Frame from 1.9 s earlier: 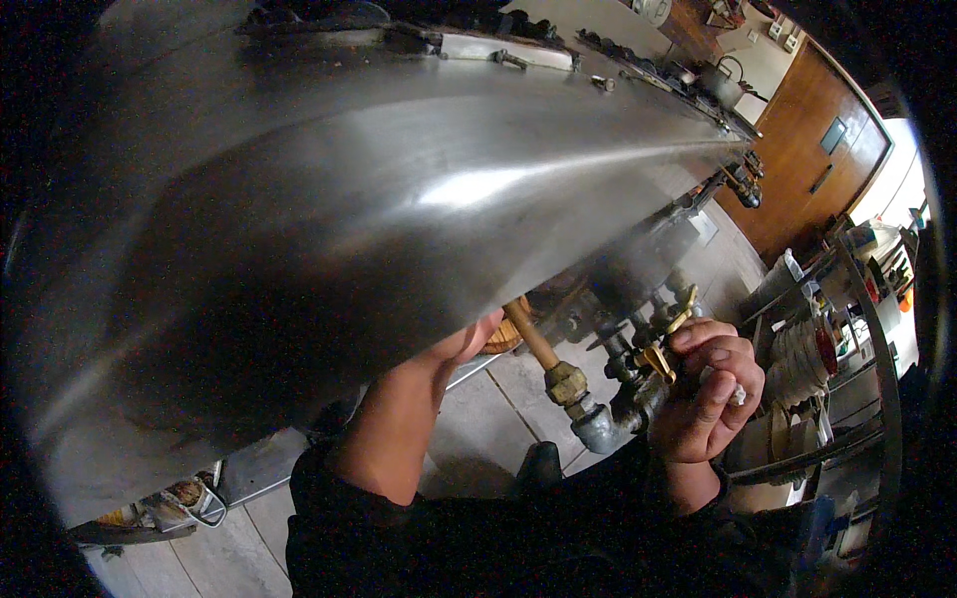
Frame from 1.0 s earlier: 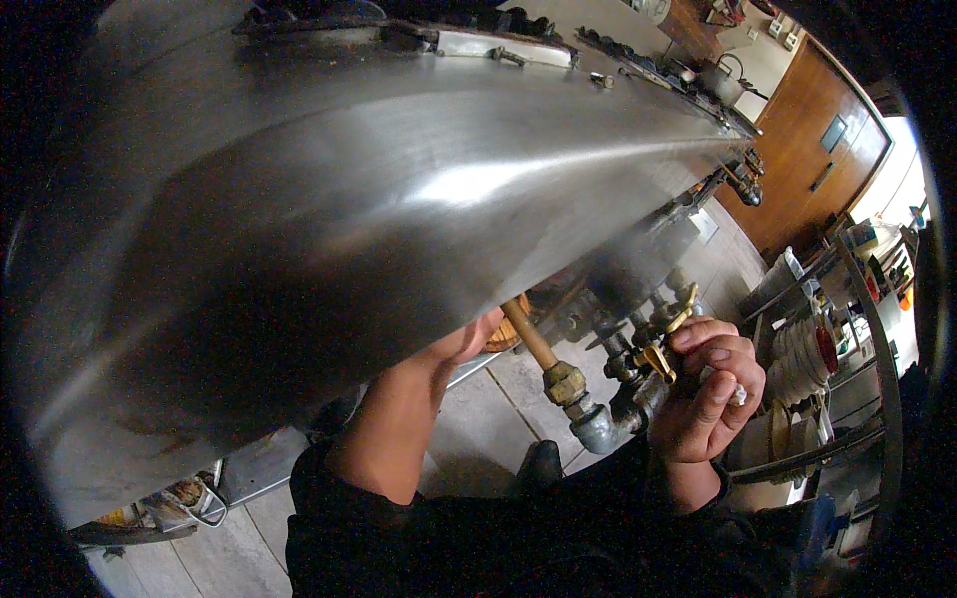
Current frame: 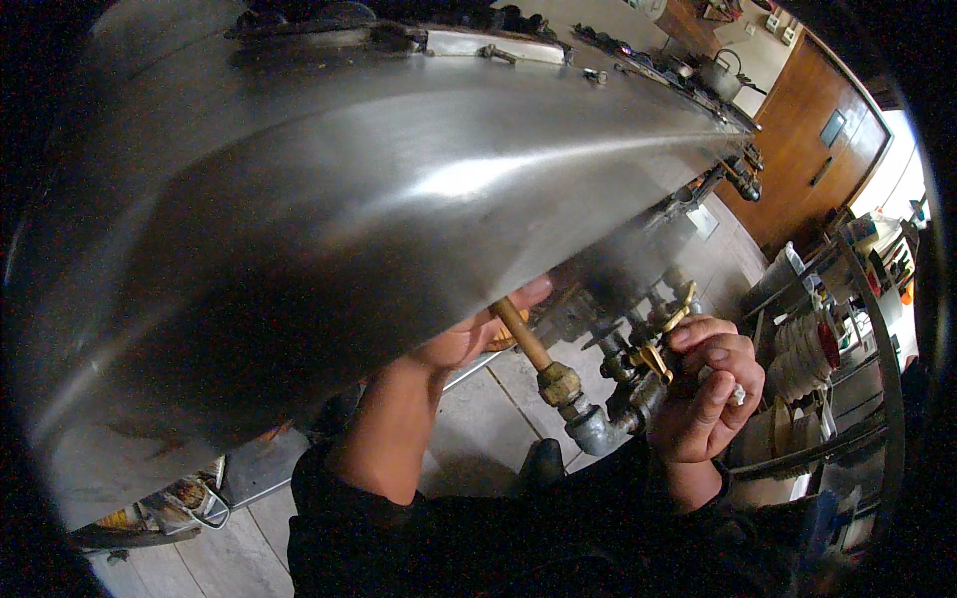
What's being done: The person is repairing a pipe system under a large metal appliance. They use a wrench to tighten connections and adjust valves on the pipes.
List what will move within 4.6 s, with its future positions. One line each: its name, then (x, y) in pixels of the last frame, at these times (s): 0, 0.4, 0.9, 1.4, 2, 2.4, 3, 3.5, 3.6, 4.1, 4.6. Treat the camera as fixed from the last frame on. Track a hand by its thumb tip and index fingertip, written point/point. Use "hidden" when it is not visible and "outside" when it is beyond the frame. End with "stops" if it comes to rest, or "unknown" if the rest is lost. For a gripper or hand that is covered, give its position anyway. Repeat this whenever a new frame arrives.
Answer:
left hand: (526, 297)/(527, 240) (550, 310)/(558, 247) (544, 294)/(556, 250) (534, 296)/(546, 239) (519, 278)/(541, 238) (540, 281)/(543, 246) (536, 289)/(545, 232) (542, 288)/(539, 251) (539, 295)/(541, 262) (445, 245)/(469, 233) (430, 235)/(469, 205)

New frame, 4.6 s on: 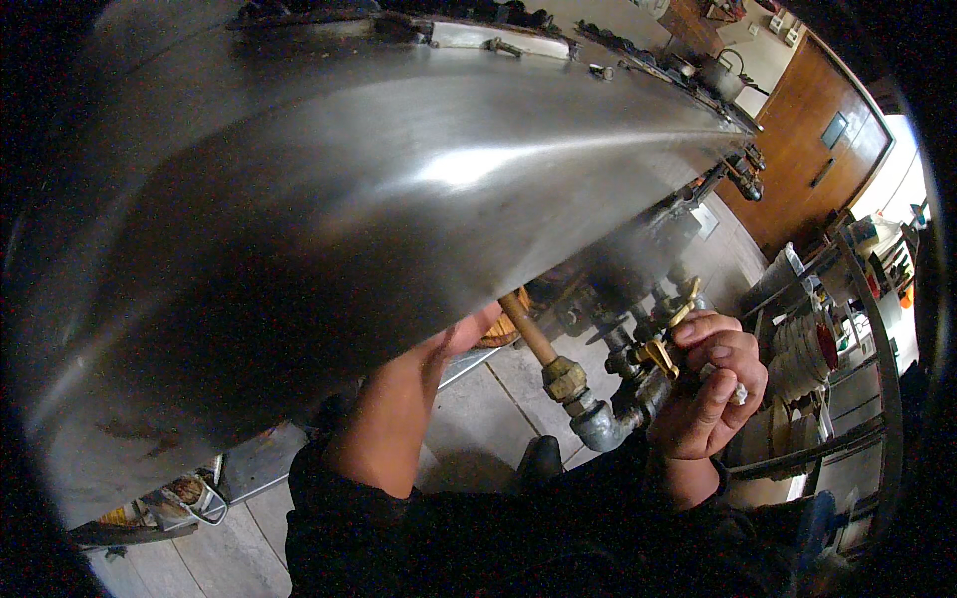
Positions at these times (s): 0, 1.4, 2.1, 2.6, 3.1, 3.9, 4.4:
left hand: (429, 229)/(469, 199) (581, 351)/(588, 330) (529, 316)/(537, 310) (521, 331)/(519, 320) (507, 335)/(510, 326) (512, 342)/(527, 327) (509, 345)/(514, 339)
right hand: (727, 381)/(715, 357) (614, 353)/(593, 361) (623, 352)/(604, 360) (614, 366)/(606, 372) (601, 374)/(605, 366) (602, 380)/(604, 371) (608, 372)/(611, 364)

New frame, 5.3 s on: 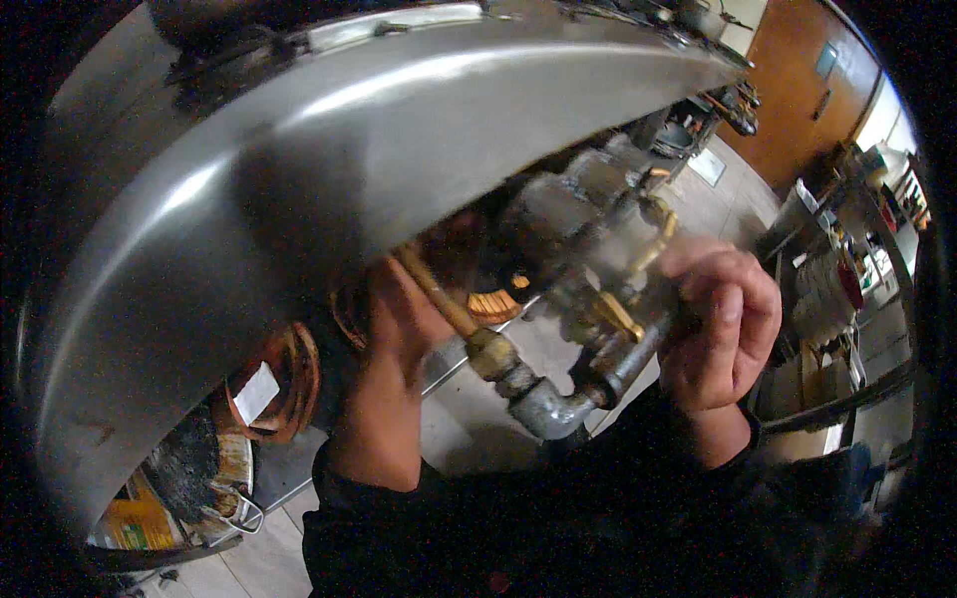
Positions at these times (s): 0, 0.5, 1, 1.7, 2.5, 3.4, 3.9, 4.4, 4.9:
left hand: (462, 242)/(468, 225) (499, 249)/(516, 246) (394, 229)/(424, 208) (418, 236)/(451, 216) (425, 230)/(446, 209) (450, 219)/(451, 221) (458, 235)/(467, 208) (457, 260)/(493, 204) (481, 256)/(499, 210)
right hand: (735, 295)/(726, 263) (720, 304)/(707, 271) (724, 303)/(712, 271) (726, 304)/(713, 272) (724, 306)/(709, 275) stops

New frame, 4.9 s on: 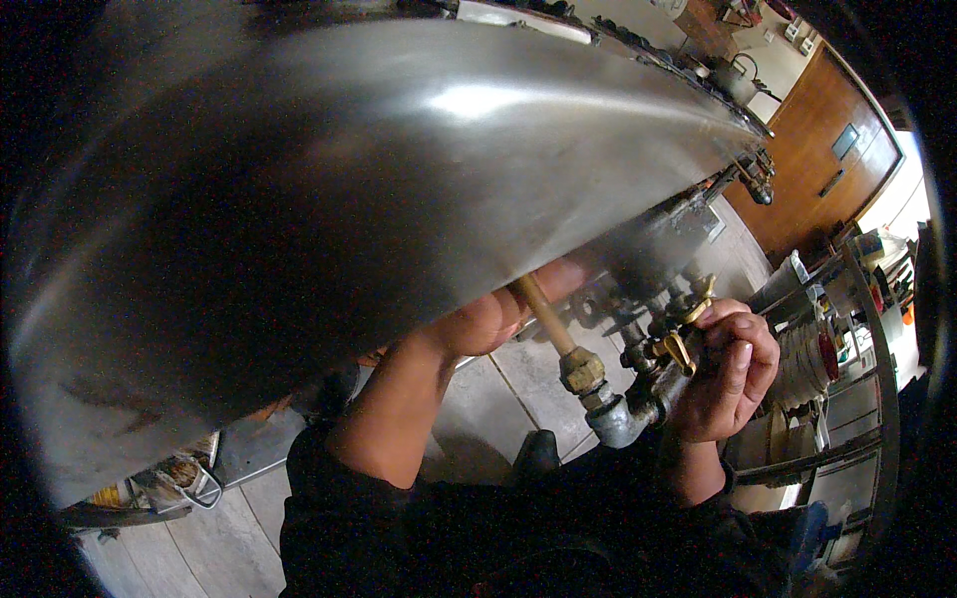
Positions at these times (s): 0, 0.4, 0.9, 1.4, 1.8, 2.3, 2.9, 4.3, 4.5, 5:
small whitish taped fitting: hidden hidden hidden hidden hidden (768, 348) (653, 353) hidden hidden hidden
left hand: (548, 268)/(567, 229) (557, 260)/(572, 228) (567, 273)/(582, 227) (563, 265)/(577, 224) (528, 252)/(536, 226) (430, 226)/(438, 208) (596, 345)/(604, 323) (549, 245)/(545, 217) (556, 266)/(551, 231) (578, 239)/(576, 220)
right hand: (742, 350)/(733, 326) (741, 350)/(734, 328) (742, 352)/(736, 326) (743, 352)/(736, 325) (740, 351)/(736, 328) (760, 355)/(785, 314) (654, 362)/(639, 343) (746, 358)/(750, 332) (737, 357)/(741, 332) (731, 360)/(738, 327)

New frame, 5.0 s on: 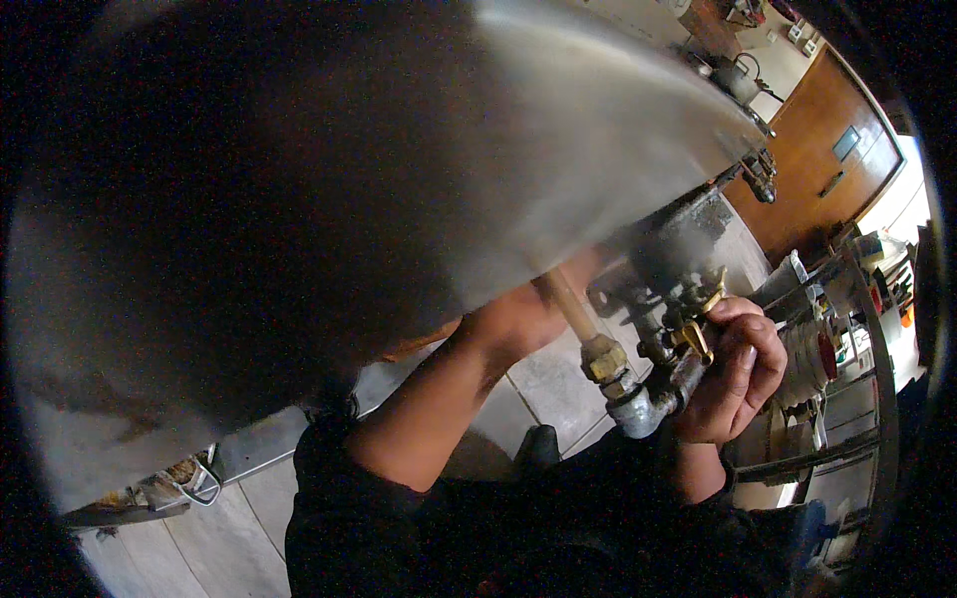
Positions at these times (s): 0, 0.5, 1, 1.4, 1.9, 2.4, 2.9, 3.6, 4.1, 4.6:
left hand: (594, 232)/(591, 213) (487, 178)/(510, 147) (496, 203)/(516, 162) (474, 206)/(504, 174) (567, 280)/(570, 233) (583, 268)/(591, 219) (582, 264)/(586, 235) (586, 263)/(595, 229) (565, 255)/(574, 232) (558, 263)/(562, 228)

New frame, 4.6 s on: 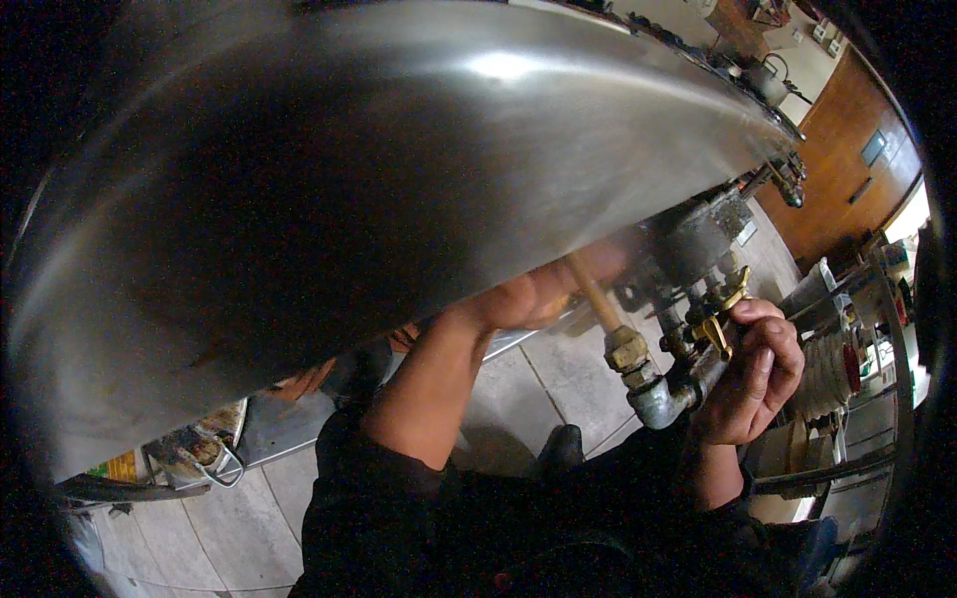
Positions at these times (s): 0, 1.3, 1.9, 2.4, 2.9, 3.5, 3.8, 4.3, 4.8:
left hand: (586, 260)/(590, 226) (515, 206)/(548, 196) (585, 304)/(594, 273) (626, 316)/(635, 306) (592, 275)/(604, 263) (594, 255)/(604, 226) (615, 251)/(626, 228) (520, 201)/(544, 186) (549, 205)/(572, 185)
right hand: (764, 359)/(770, 327) (764, 358)/(770, 328) (735, 302)/(724, 291) (677, 334)/(664, 327) (680, 333)/(671, 326) (759, 359)/(769, 329) stops

